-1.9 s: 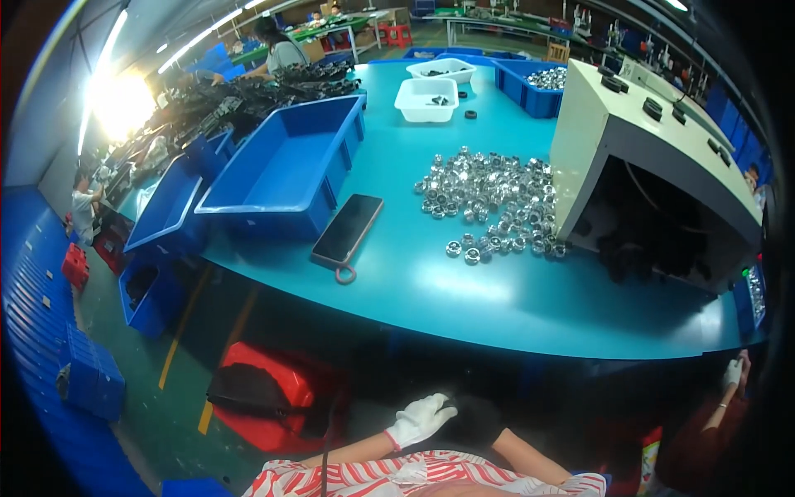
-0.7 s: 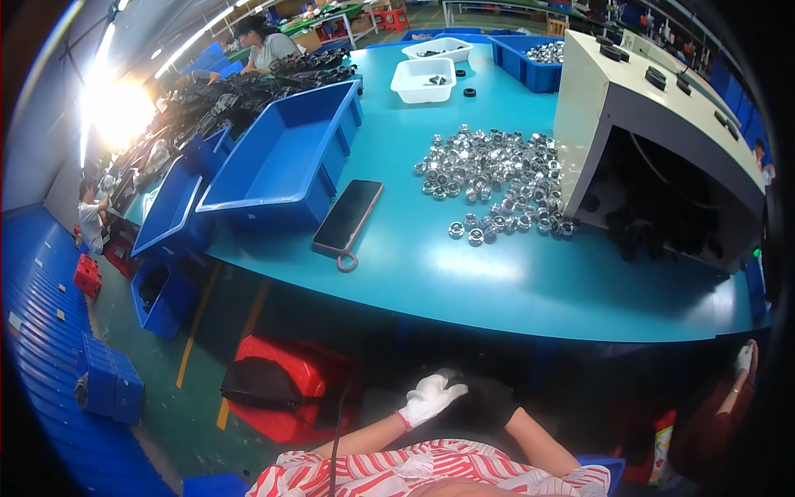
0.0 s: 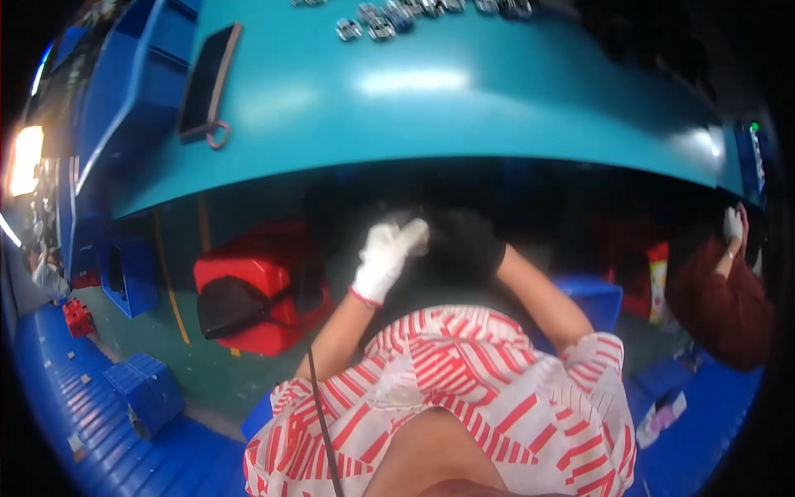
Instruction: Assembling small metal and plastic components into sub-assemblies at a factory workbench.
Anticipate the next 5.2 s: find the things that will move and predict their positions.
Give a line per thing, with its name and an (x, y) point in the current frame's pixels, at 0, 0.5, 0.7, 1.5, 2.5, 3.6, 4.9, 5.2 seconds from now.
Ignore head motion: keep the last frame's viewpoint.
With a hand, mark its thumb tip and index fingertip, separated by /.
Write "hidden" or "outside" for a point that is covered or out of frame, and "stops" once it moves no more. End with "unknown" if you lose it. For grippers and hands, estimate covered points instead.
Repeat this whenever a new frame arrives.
black toy wheel with chrome hub: (417, 231) (425, 242) (424, 241) (426, 244) (431, 245) (436, 241) hidden hidden
left hand: (423, 228)/(425, 225) (426, 247)/(426, 239) (424, 246)/(421, 230) (427, 247)/(421, 221) (432, 248)/(425, 221) (429, 246)/(428, 222) (407, 237)/(408, 219) (415, 235)/(416, 218)
right hand: (428, 240)/(429, 224) (435, 253)/(433, 236) (433, 257)/(433, 239) (439, 254)/(431, 236) (434, 262)/(435, 241) (438, 261)/(437, 233) (494, 243)/(491, 230) (613, 68)/(619, 58)

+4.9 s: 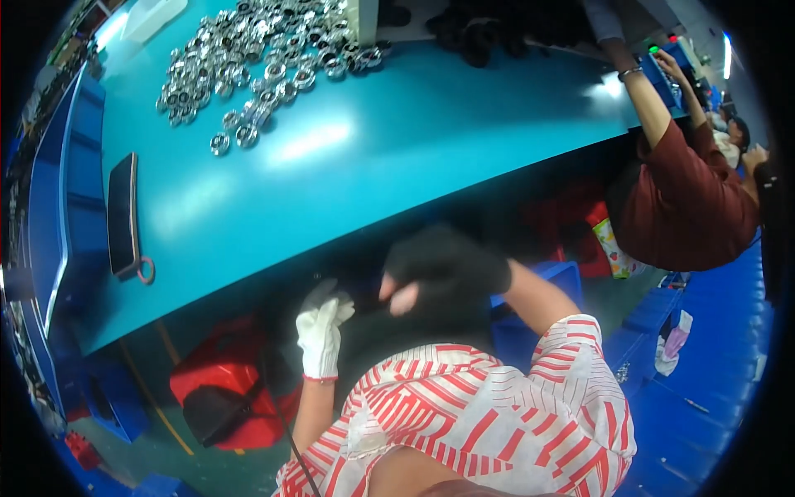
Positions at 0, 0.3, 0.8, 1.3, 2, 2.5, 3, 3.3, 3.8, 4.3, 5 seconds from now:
black rubber tire: hidden hidden (417, 231) (365, 298) (366, 297) (366, 297) (356, 295) (354, 297) (359, 298) (358, 292) (361, 305)
chrome wheel hub: hidden hidden hidden hidden hidden hidden (349, 64) (376, 60) (407, 88) (356, 302) (360, 309)
left hand: (336, 299)/(332, 281) (342, 294)/(339, 277) (348, 297)/(347, 283) (353, 303)/(355, 284) (358, 310)/(343, 284) (356, 309)/(348, 284) (349, 299)/(351, 284) (348, 298)/(351, 285) (350, 301)/(354, 286) (354, 298)/(353, 279) (380, 307)/(353, 282)
right hand: (398, 288)/(392, 276) (475, 63)/(480, 50) (429, 249)/(428, 216) (379, 314)/(365, 274) (374, 282)/(366, 292) (371, 278)/(370, 298) (393, 119)/(392, 105) (380, 68)/(377, 47) (412, 95)/(414, 79) (384, 303)/(368, 288) (383, 312)/(363, 287)

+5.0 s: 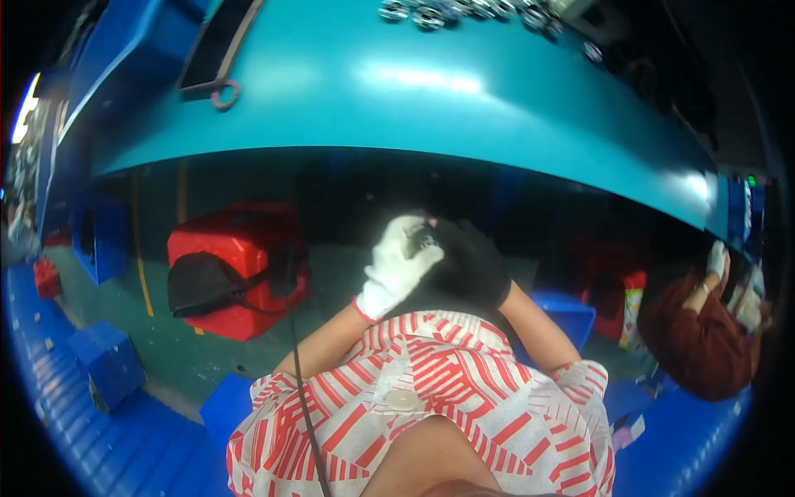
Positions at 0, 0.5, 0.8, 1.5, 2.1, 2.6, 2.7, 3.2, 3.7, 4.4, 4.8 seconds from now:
black rubber tire: (422, 240) (423, 241) hidden hidden hidden hidden hidden hidden (456, 245) (455, 237) (451, 236)
chrome wheel hub: (425, 242) hidden hidden hidden hidden hidden hidden hidden hidden (459, 239) (457, 238)
left hand: (439, 251)/(424, 214) (432, 248)/(424, 229) (437, 250)/(431, 231) (432, 230)/(422, 223) (458, 237)/(445, 242) (460, 244)/(453, 245) (455, 246)/(445, 247) (484, 228)/(487, 214) (463, 251)/(460, 231) (459, 242)/(459, 230) (451, 232)/(455, 225)
right hand: (439, 256)/(436, 222) (431, 255)/(429, 237) (438, 252)/(436, 235) (437, 236)/(438, 216) (444, 244)/(443, 229) (449, 251)/(453, 240) (450, 248)/(451, 234) (489, 240)/(490, 215) (456, 267)/(464, 238) (466, 251)/(466, 226) (459, 252)/(463, 231)

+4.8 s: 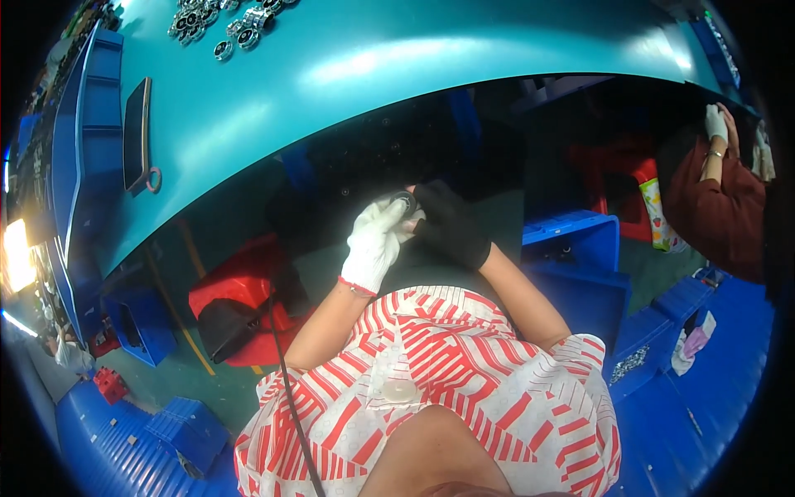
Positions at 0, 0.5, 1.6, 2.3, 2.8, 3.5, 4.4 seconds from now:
black rubber tire: hidden hidden hidden hidden (500, 34) (404, 216) (404, 201)
left hand: (400, 200)/(407, 191) (401, 203)/(411, 196) (405, 214)/(408, 186) (377, 207)/(385, 198) (383, 211)/(391, 205) (418, 236)/(400, 187) (380, 221)/(369, 190)
right hand: (419, 216)/(413, 194) (417, 223)/(416, 194) (417, 228)/(418, 195) (494, 40)/(503, 18) (520, 51)/(501, 16) (426, 203)/(400, 213) (407, 224)/(409, 184)

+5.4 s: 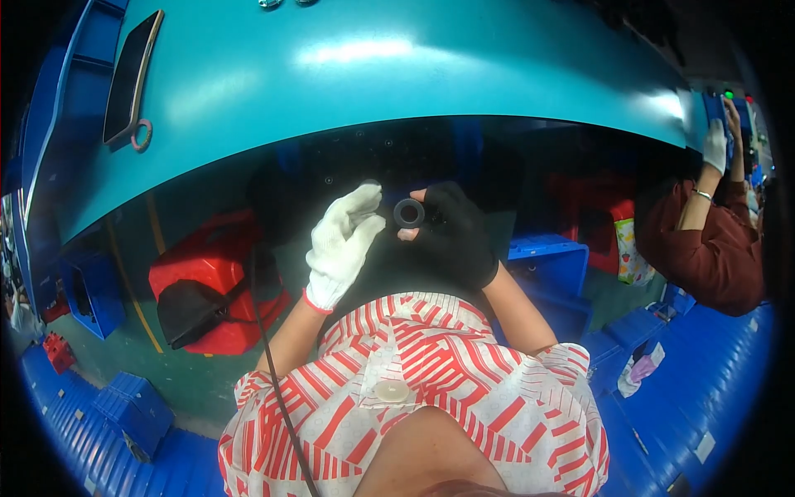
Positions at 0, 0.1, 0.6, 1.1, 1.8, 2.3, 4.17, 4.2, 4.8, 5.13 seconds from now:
black rubber tire: (409, 214) (409, 213) (410, 218) (402, 219) (383, 213) (394, 194) (397, 209) stops
chrome wheel hub: hidden hidden hidden hidden outside (404, 203) hidden hidden hidden hidden
left hand: (377, 223)/(370, 189) (377, 223)/(370, 189) (381, 219)/(382, 192) (392, 220)/(395, 196) (378, 214)/(380, 195) (386, 197)/(397, 183) (399, 210)/(402, 204) (398, 210)/(402, 203) (401, 215)/(396, 205) (401, 216)/(393, 205)
right hand: (408, 234)/(419, 197) (407, 234)/(418, 197) (424, 192)/(411, 223) (400, 208)/(409, 213) outside (411, 214)/(410, 185) (404, 224)/(408, 197) (404, 223)/(408, 195) (407, 229)/(398, 200) (407, 223)/(403, 203)

